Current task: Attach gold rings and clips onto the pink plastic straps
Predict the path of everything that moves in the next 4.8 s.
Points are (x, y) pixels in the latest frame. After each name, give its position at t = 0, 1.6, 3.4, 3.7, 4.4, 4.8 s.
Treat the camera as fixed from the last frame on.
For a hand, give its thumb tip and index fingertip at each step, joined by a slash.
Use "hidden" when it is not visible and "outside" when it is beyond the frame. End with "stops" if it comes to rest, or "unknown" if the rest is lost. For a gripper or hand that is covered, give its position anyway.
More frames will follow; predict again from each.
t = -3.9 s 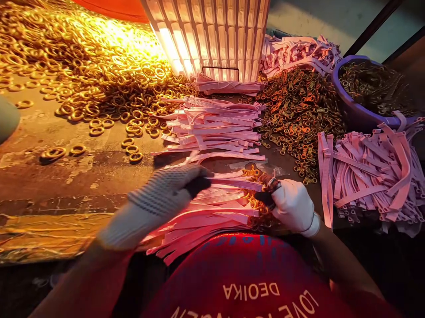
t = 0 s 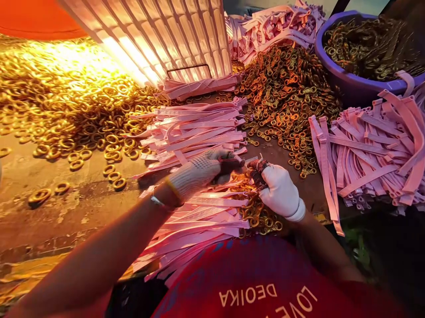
pink plastic strap: hidden hidden (202, 165) (199, 169) (188, 187) (194, 183)
gold clip with ring: hidden hidden (267, 171) (265, 171) (224, 197) (230, 200)
left hand: (239, 163)/(239, 170) (195, 180)/(210, 189) (245, 150)/(245, 146) unknown
right hand: (261, 184)/(251, 175) (305, 167)/(307, 165) (264, 181)/(260, 170) (265, 185)/(261, 168) (238, 203)/(236, 209) (245, 209)/(234, 207)

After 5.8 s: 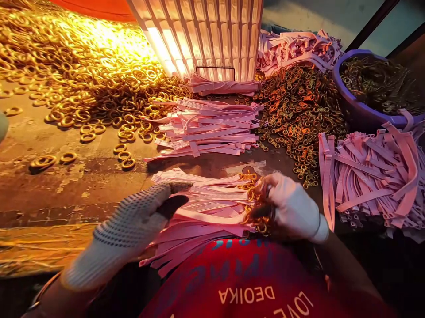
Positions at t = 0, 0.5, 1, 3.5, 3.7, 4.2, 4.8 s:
pink plastic strap: hidden hidden hidden (185, 156) (183, 157) (195, 177) (195, 180)
handful of gold rings: hidden (201, 209) (196, 215) hidden hidden hidden hidden
gold clip with ring: hidden hidden (248, 171) (247, 174) (246, 172) (240, 183) (241, 192)
right hand: (265, 194)/(264, 194) (288, 145)/(286, 145) (252, 182)/(246, 170) (257, 191)/(250, 182) (255, 190)/(245, 180) (249, 193)/(245, 193) (246, 201)/(243, 195)

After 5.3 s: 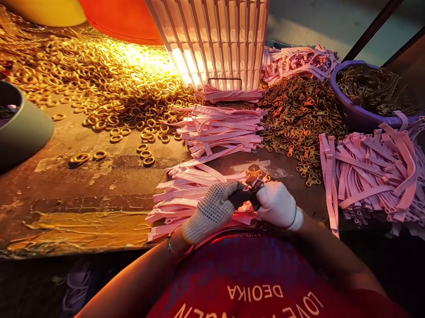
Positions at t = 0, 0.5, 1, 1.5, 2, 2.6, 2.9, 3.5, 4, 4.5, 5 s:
pink plastic strap: (212, 172) (225, 177) hidden hidden hidden hidden hidden hidden hidden hidden hidden
handful of gold rings: hidden hidden (221, 181) (223, 198) hidden hidden hidden hidden hidden hidden hidden
gold clip with ring: (251, 187) (265, 186) hidden hidden hidden hidden hidden hidden hidden hidden hidden
gold clip with ring: hidden hidden hidden (249, 168) (244, 189) (244, 190) (236, 193) (239, 192) (246, 192) (252, 179) (249, 187)
left hand: (247, 192)/(247, 200) (206, 177)/(209, 176) (216, 160)/(232, 170) (234, 176)/(239, 170) (239, 197)/(240, 198) (238, 189)/(235, 190) (235, 196)/(231, 196) (174, 170)/(194, 163) (155, 147)/(159, 136) (245, 181)/(242, 198) (242, 193)/(244, 196)
right hand: (256, 194)/(250, 185) (269, 194)/(270, 197) (285, 151)/(283, 149) (250, 177)/(246, 167) (239, 199)/(236, 184) (246, 200)/(241, 195) (238, 207)/(247, 206) (238, 203)/(232, 200) (245, 205)/(236, 203) (258, 192)/(254, 188) (256, 190)/(255, 194)

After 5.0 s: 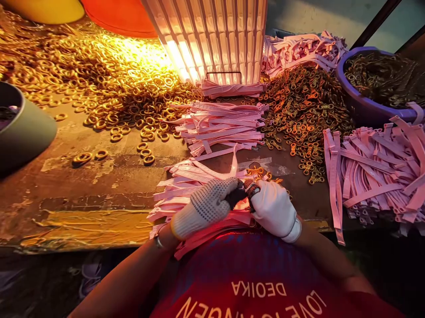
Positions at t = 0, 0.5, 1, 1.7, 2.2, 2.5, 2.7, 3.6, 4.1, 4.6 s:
pink plastic strap: (234, 164) (230, 163) (232, 165) (229, 179) hidden hidden hidden hidden hidden hidden
pink plastic strap: (218, 153) (218, 153) (218, 153) (218, 153) (218, 153) (218, 153) (218, 153) (218, 153) (227, 156) (240, 160)
gold clip with ring: (248, 186) (250, 185) (257, 185) (270, 184) hidden hidden hidden hidden hidden hidden
gold clip with ring: hidden hidden hidden hidden hidden (288, 150) (255, 168) (259, 181) (278, 161) (255, 170)
right hand: (255, 190)/(255, 193) (260, 195)/(258, 195) (260, 189)/(254, 175) (272, 186)/(272, 187) (294, 151)/(292, 149) (288, 154)/(284, 152) (260, 179)/(252, 169) (262, 197)/(263, 198) (277, 172)/(270, 163) (264, 183)/(260, 181)

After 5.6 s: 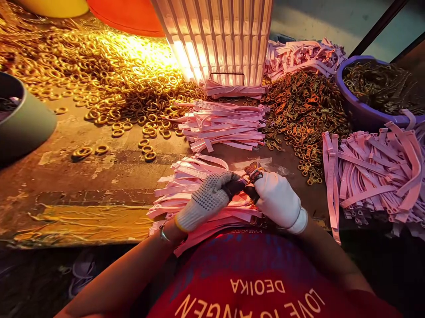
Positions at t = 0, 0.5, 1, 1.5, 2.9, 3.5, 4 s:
pink plastic strap: (219, 163) (222, 163) (240, 182) stops
gold clip with ring: hidden hidden hidden (280, 152) (247, 171) (264, 155) (270, 162)
left hand: (244, 181)/(239, 193) (242, 185)/(239, 191) (215, 164)/(220, 152) (217, 170)/(217, 153) (245, 171)/(243, 147) (254, 126)/(254, 126) (253, 114)/(253, 117)
right hand: (258, 185)/(256, 185) (257, 189)/(256, 193) (281, 151)/(278, 149) (281, 156)/(276, 150) (248, 184)/(250, 184) (266, 163)/(264, 168) (270, 169)/(265, 166)

